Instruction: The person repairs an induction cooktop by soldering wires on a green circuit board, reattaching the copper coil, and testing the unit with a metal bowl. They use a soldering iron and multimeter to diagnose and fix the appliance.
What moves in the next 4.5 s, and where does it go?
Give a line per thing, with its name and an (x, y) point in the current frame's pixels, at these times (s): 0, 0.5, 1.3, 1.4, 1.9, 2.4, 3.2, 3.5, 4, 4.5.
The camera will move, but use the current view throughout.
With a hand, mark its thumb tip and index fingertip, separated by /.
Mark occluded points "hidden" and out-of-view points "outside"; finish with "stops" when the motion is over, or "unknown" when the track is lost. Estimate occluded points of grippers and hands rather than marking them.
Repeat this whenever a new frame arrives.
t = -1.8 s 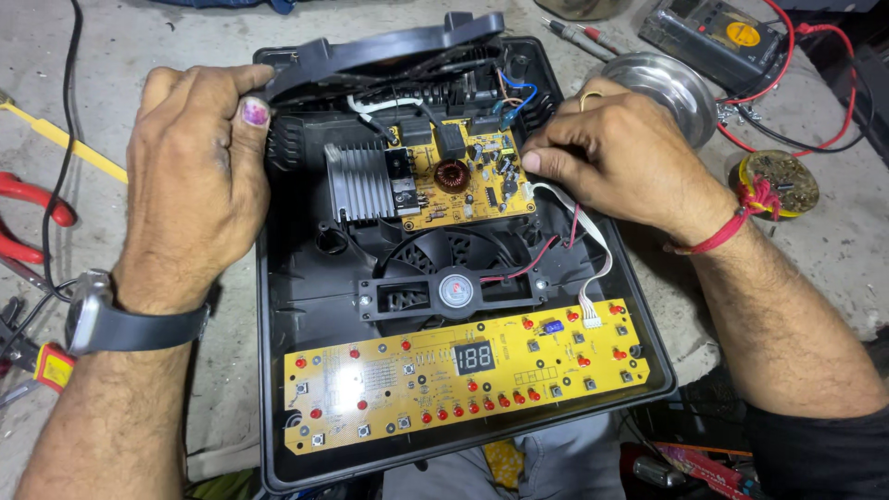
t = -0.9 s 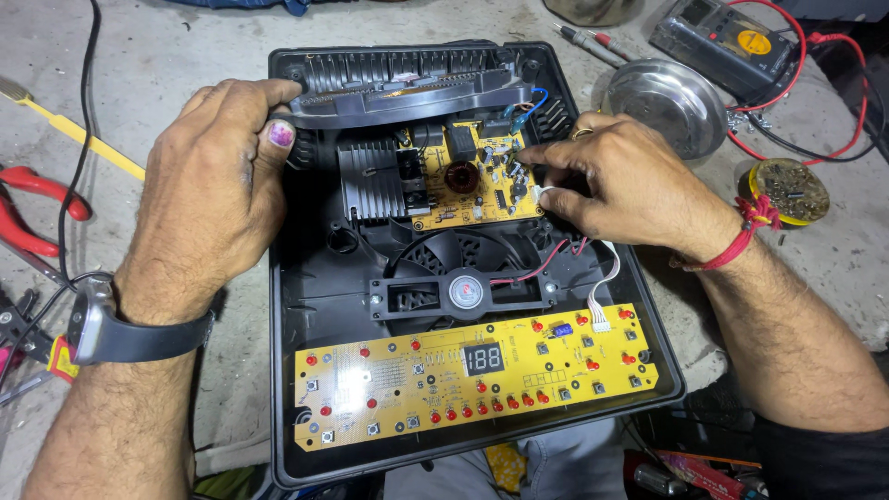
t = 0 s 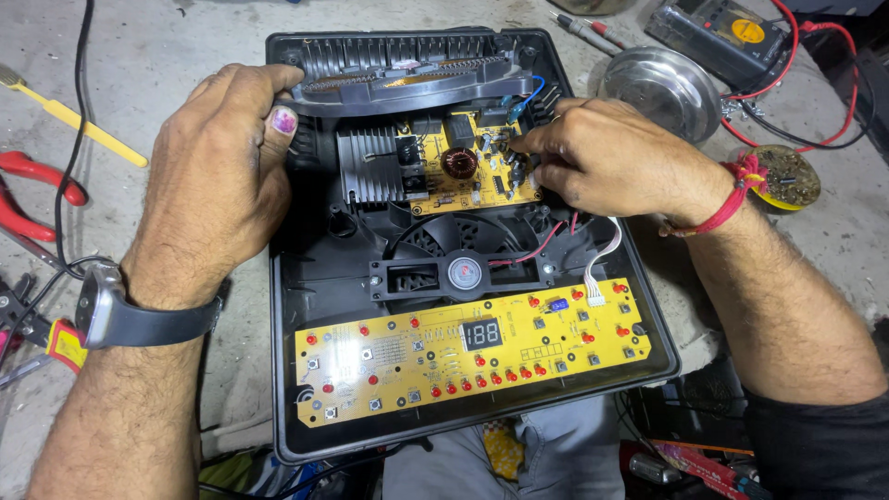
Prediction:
copper induction coil in black frame: (403, 86) (400, 86) (399, 92) (398, 87) (401, 85) (420, 37) (410, 28) (395, 53) (396, 4) (396, 4)
green and yellow circuit board with heatsink: (444, 162) (444, 162) (444, 162) (444, 162) (442, 164) (431, 116) (473, 115) (449, 109) (440, 110) (416, 98)
left hand: (289, 121)/(292, 75) (283, 115)/(288, 78) (277, 114)/(282, 76) (271, 119)/(276, 83) (276, 113)/(280, 85) (285, 54)/(290, 36) outside (298, 20)/(293, 15) (337, 112)/(333, 80) (320, 134)/(317, 90)
right hand: (543, 174)/(514, 145) (546, 164)/(516, 143) (552, 181)/(571, 163) (542, 198)/(554, 176) (541, 210)/(548, 167) (562, 130)/(560, 114) (582, 19)/(590, 11) (543, 20)/(545, 13) (530, 25)/(527, 20) (541, 96)/(520, 93)

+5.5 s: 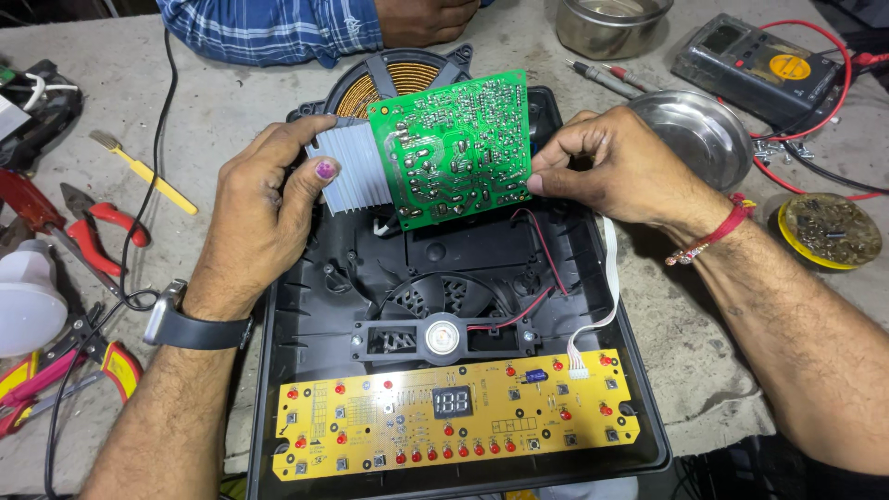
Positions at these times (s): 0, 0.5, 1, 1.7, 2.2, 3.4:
left hand: (335, 160)/(330, 120) (328, 141)/(327, 105) stops

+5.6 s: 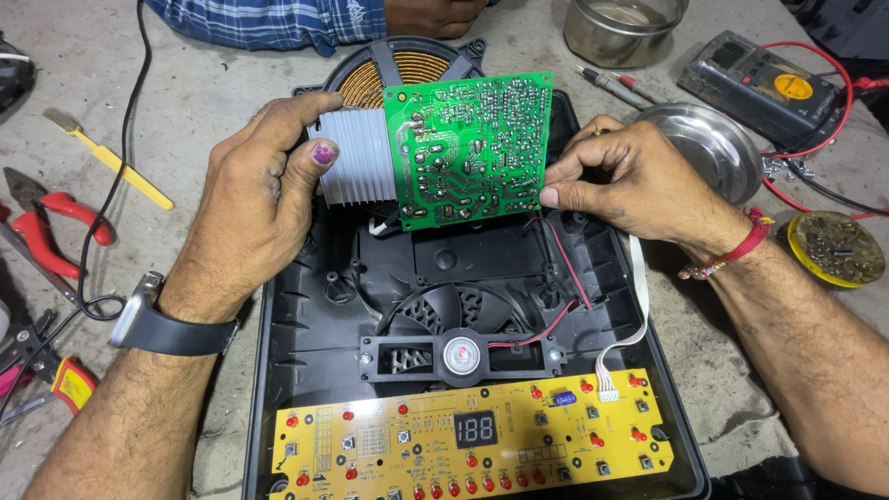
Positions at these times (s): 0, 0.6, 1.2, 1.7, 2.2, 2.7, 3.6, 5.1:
green and yellow circuit board with heatsink: (438, 151) (440, 157) (435, 154) (436, 153) (435, 153) (443, 153) (499, 122) (438, 155)
left hand: (334, 142)/(335, 98) (326, 136)/(292, 83) (277, 171)/(284, 182) (295, 200)/(303, 205) (280, 180)/(295, 182) (298, 193)/(305, 187) (19, 82)/(24, 90) (296, 160)/(303, 114)
right hand: (548, 203)/(547, 184) (546, 201)/(546, 185) (544, 197)/(547, 182) (545, 198)/(546, 183) (543, 198)/(544, 184) (546, 196)/(548, 183) (579, 169)/(580, 168) (537, 198)/(536, 178)

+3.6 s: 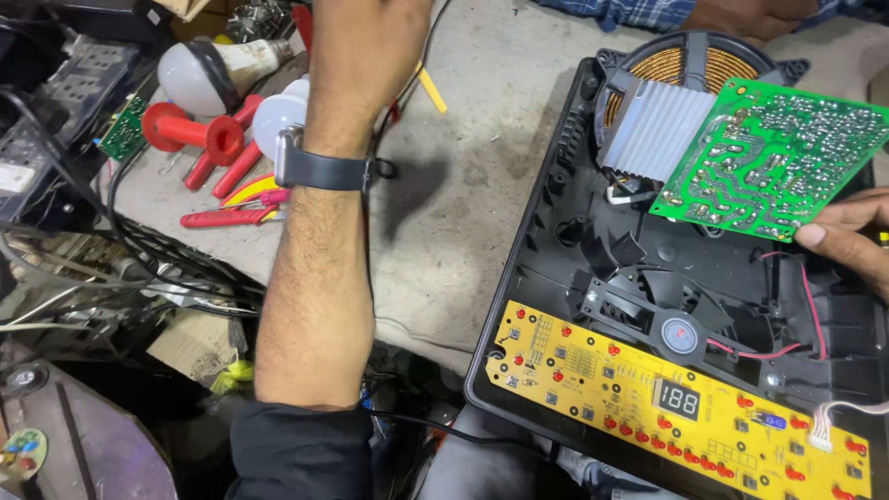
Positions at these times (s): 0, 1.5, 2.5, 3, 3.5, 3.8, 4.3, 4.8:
green and yellow circuit board with heatsink: (743, 156) (735, 160) (740, 161) (737, 161) (740, 158) (734, 150) (711, 145) (730, 151)
left hand: outside (604, 116)/(634, 78) (603, 114)/(638, 79) (601, 114)/(640, 78) (603, 110)/(644, 71) (607, 117)/(632, 66) (577, 142)/(594, 83) (581, 144)/(582, 80)
right hand: (809, 237)/(806, 236) (781, 244)/(786, 224) (785, 244)/(788, 225) (782, 244)/(785, 222) (784, 242)/(787, 220) (783, 243)/(786, 217) (787, 234)/(783, 211) outside

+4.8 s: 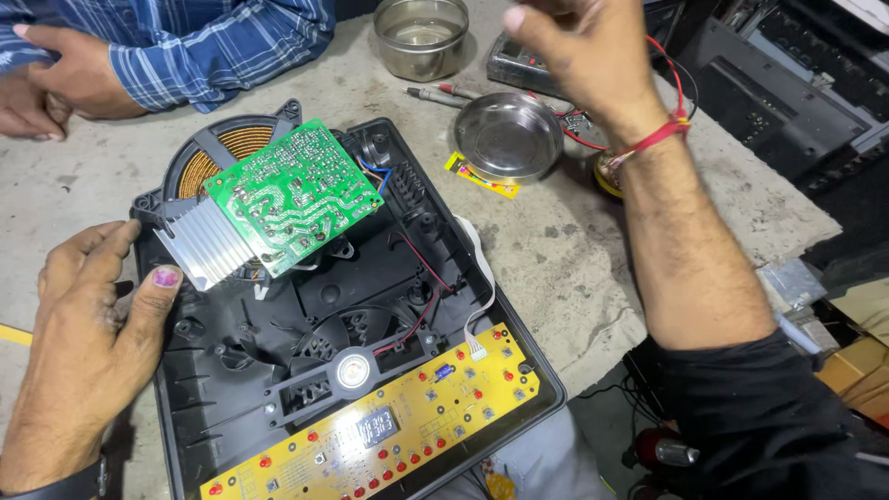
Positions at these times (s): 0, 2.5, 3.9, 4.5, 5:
shallow steel dish: (507, 136) hidden (411, 7) stops
grey multimeter with yellow dial: (525, 65) (525, 65) (547, 56) (501, 47) (434, 67)
pair of multimeter probes with red and black leads: (438, 94) (438, 94) (572, 58) (535, 48) (472, 69)
left hand: (174, 278)/(128, 229) (134, 265)/(91, 231) (124, 258)/(75, 223) (148, 264)/(88, 224) (149, 265)/(95, 227)

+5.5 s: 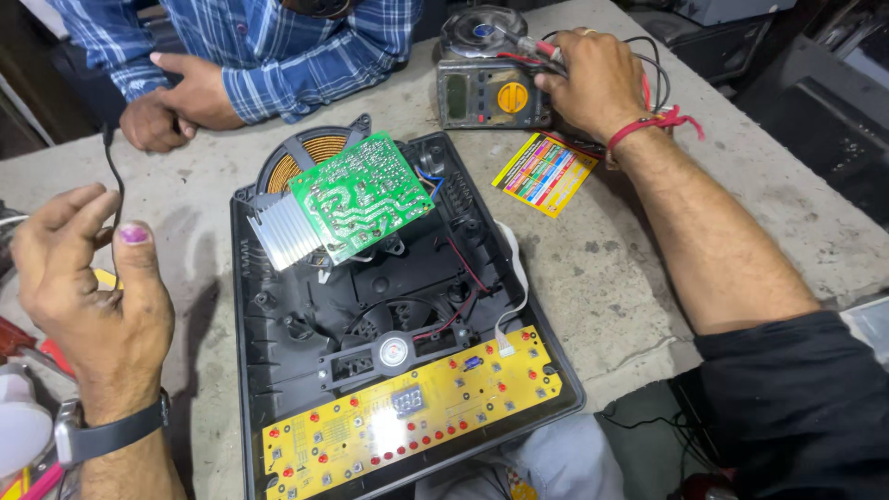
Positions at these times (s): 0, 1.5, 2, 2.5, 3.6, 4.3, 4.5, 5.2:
grey multimeter with yellow dial: (492, 94) (476, 98) (477, 98) (464, 111) stops
pair of multimeter probes with red and black leads: (542, 56) hidden hidden hidden (277, 421) (313, 375) (338, 361) (293, 270)
left hand: (143, 225)/(122, 200) (460, 92)/(483, 52) (464, 88)/(478, 59) (429, 73)/(429, 41) (356, 348)/(293, 257) (316, 373)/(311, 330) (323, 387)/(324, 334) (253, 258)/(253, 228)

